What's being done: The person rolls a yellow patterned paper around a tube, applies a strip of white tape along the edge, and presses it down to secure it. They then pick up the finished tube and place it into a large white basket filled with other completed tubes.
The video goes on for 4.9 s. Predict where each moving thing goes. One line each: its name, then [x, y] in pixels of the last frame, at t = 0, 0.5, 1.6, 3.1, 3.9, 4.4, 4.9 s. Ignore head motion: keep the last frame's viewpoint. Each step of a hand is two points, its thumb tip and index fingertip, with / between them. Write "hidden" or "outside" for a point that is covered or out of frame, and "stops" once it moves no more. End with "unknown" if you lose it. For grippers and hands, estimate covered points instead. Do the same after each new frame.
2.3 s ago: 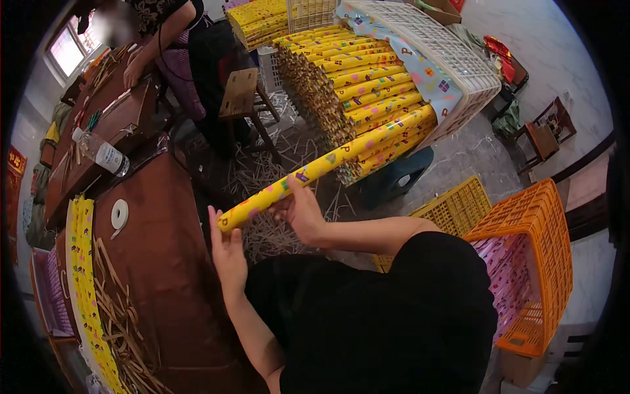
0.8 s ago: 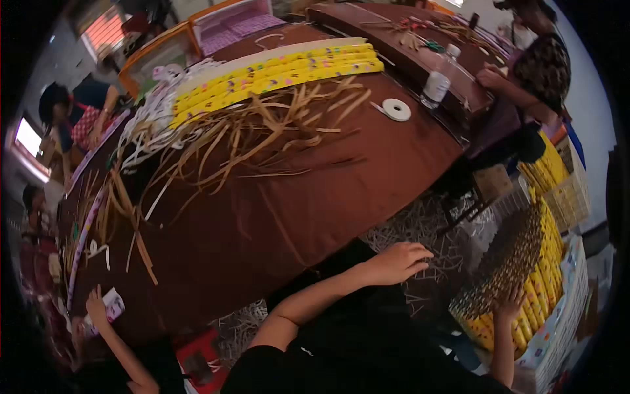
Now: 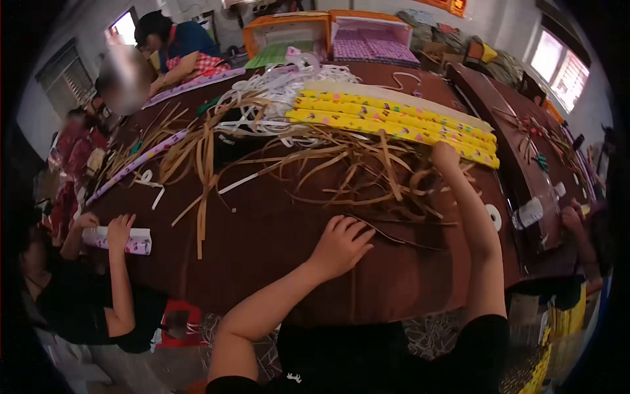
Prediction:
yellow patterned paper roll with loose white edge: [399, 131] [378, 125] [445, 106] [379, 280] [387, 279] [370, 272] [394, 275]
left hand: [368, 248]/[372, 232] [370, 249]/[372, 236] [365, 249]/[367, 231] [322, 300]/[329, 290] [337, 297]/[347, 279] [339, 294]/[347, 278] [342, 297]/[352, 280]
right hand: [435, 150]/[436, 152] [427, 139]/[425, 133] [480, 148]/[485, 134] [432, 296]/[433, 280] [433, 296]/[433, 277] [432, 291]/[433, 270] [447, 259]/[451, 253]

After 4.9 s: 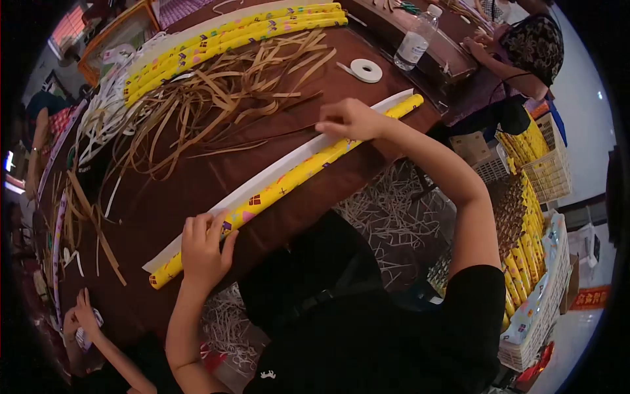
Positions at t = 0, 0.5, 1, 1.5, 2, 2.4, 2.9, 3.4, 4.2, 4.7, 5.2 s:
yellow patterned paper roll with loose white edge: [287, 179] [265, 193] [231, 216] [224, 220] [212, 225] [216, 228] [214, 228] [216, 232] [222, 230] stops
white tape roll: [366, 70] [372, 69] [206, 177] [164, 232] [174, 248] [179, 238] [179, 233] [177, 225] [183, 219] [183, 215] [184, 211]
left hand: [232, 233]/[224, 211] [231, 231]/[220, 210] [231, 233]/[215, 212] [229, 232]/[210, 216] [156, 271]/[143, 264] [152, 273]/[150, 268] [148, 268]/[146, 265] [148, 262]/[134, 261] [152, 257]/[140, 260] stops
right hand: [321, 129]/[326, 122] [375, 75]/[374, 66] [200, 149]/[198, 165] [159, 221]/[167, 229] [187, 252]/[177, 244] [188, 254]/[181, 237] [184, 251]/[173, 232] [179, 238]/[164, 219] [185, 233]/[163, 207] [183, 228]/[164, 199] [186, 226]/[168, 194]

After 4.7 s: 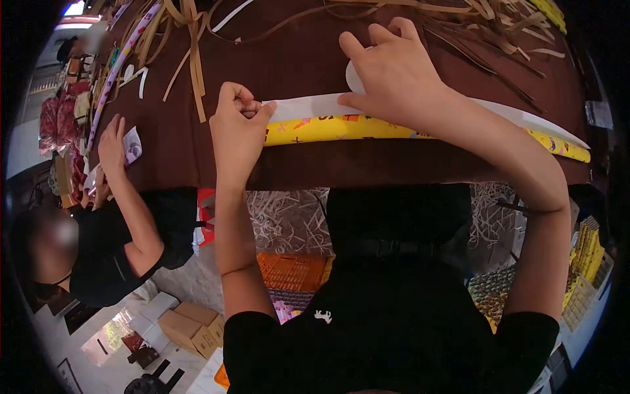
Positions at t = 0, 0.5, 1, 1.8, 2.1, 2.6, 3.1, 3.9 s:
yellow patterned paper roll with loose white edge: [408, 130] [407, 128] [475, 120] [427, 128] [433, 126] [447, 128] [443, 129] [465, 126]
white tape roll: [360, 77] [363, 74] [362, 74] [509, 84] [495, 99] [485, 101] [480, 101] [511, 102]
left hand: [271, 104]/[249, 102] [271, 103]/[250, 102] [308, 113]/[312, 101] [316, 119]/[318, 103] [320, 125]/[318, 102] [316, 124]/[317, 104] [347, 129]/[341, 99] [463, 135]/[456, 110]
right hand: [350, 92]/[346, 42] [352, 92]/[354, 40] [353, 98]/[360, 52] [475, 81]/[494, 52] [470, 96]/[491, 65] [466, 97]/[482, 61] [461, 93]/[475, 58] [501, 110]/[505, 70]

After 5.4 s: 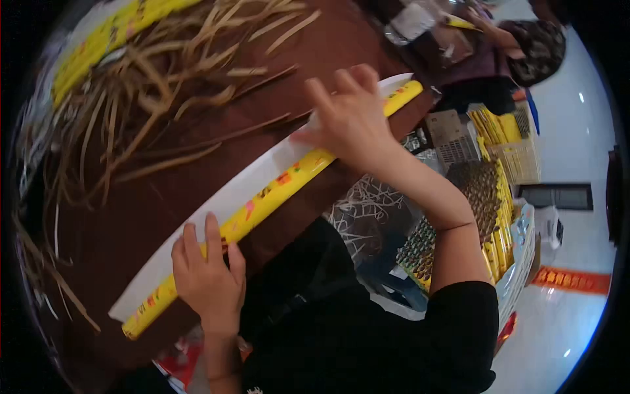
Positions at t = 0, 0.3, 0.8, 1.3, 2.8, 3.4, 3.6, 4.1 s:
yellow patterned paper roll with loose white edge: [271, 192] [315, 161] [319, 168] [274, 207] [270, 205] [250, 235] [253, 231] [253, 226]
white tape roll: [318, 122] hidden hidden hidden [293, 134] [281, 176] [357, 150] [373, 112]
left hand: [225, 245]/[209, 218] [242, 211]/[221, 199] [264, 229]/[240, 210] [241, 241]/[222, 226] [253, 217]/[240, 207] [269, 220]/[243, 204] [271, 222]/[244, 207] [272, 220]/[243, 202]
right hand: [298, 136]/[311, 91] [301, 138]/[318, 97] [295, 140]/[314, 97] [256, 180]/[262, 141] [258, 166]/[259, 146] [266, 194]/[269, 150] [328, 171]/[331, 128] [348, 121]/[367, 87]

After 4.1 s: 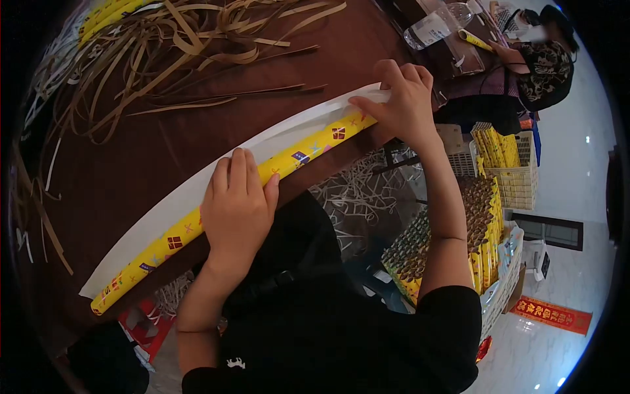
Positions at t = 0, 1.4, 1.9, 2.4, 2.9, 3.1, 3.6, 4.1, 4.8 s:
yellow patterned paper roll with loose white edge: [251, 180] [242, 181] [256, 172] [261, 167] [268, 163] [260, 165] stops
white tape roll: [381, 95] [357, 96] [368, 92] [425, 88] [414, 85] [423, 86] [428, 84] [416, 87] [402, 83]
left hand: [271, 177]/[246, 153] [295, 162]/[264, 143] [353, 131]/[337, 113] [350, 131]/[335, 110] [353, 130]/[339, 113] [361, 127]/[347, 115] [370, 120]/[354, 115] [368, 119]/[352, 112] [368, 118]/[351, 110]
right hand: [357, 99]/[378, 72] [347, 98]/[366, 67] [356, 101]/[375, 77] [407, 92]/[421, 72] [398, 85]/[416, 70] [408, 85]/[424, 67] [407, 83]/[426, 59] [400, 86]/[419, 68] [392, 81]/[410, 58]

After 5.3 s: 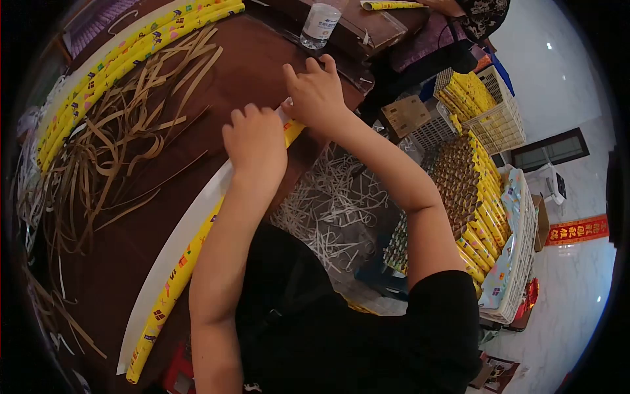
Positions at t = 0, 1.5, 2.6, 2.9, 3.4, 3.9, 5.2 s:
yellow patterned paper roll with loose white edge: [197, 236] [197, 225] [189, 238] [187, 249] [167, 278] [156, 291] [173, 274]
white tape roll: [289, 103] hidden [302, 79] [310, 81] [309, 84] stops
left hand: [273, 125]/[260, 123] [288, 99]/[285, 102] [291, 95]/[288, 98] [268, 60]/[279, 72] [357, 76]/[372, 70] [161, 318]/[139, 315] [160, 323]/[141, 317]
right hand: [290, 102]/[291, 71] [299, 100]/[295, 96] [301, 92]/[291, 88] [308, 82]/[303, 50] [273, 164]/[259, 152] [248, 175]/[243, 155] [121, 348]/[117, 346]

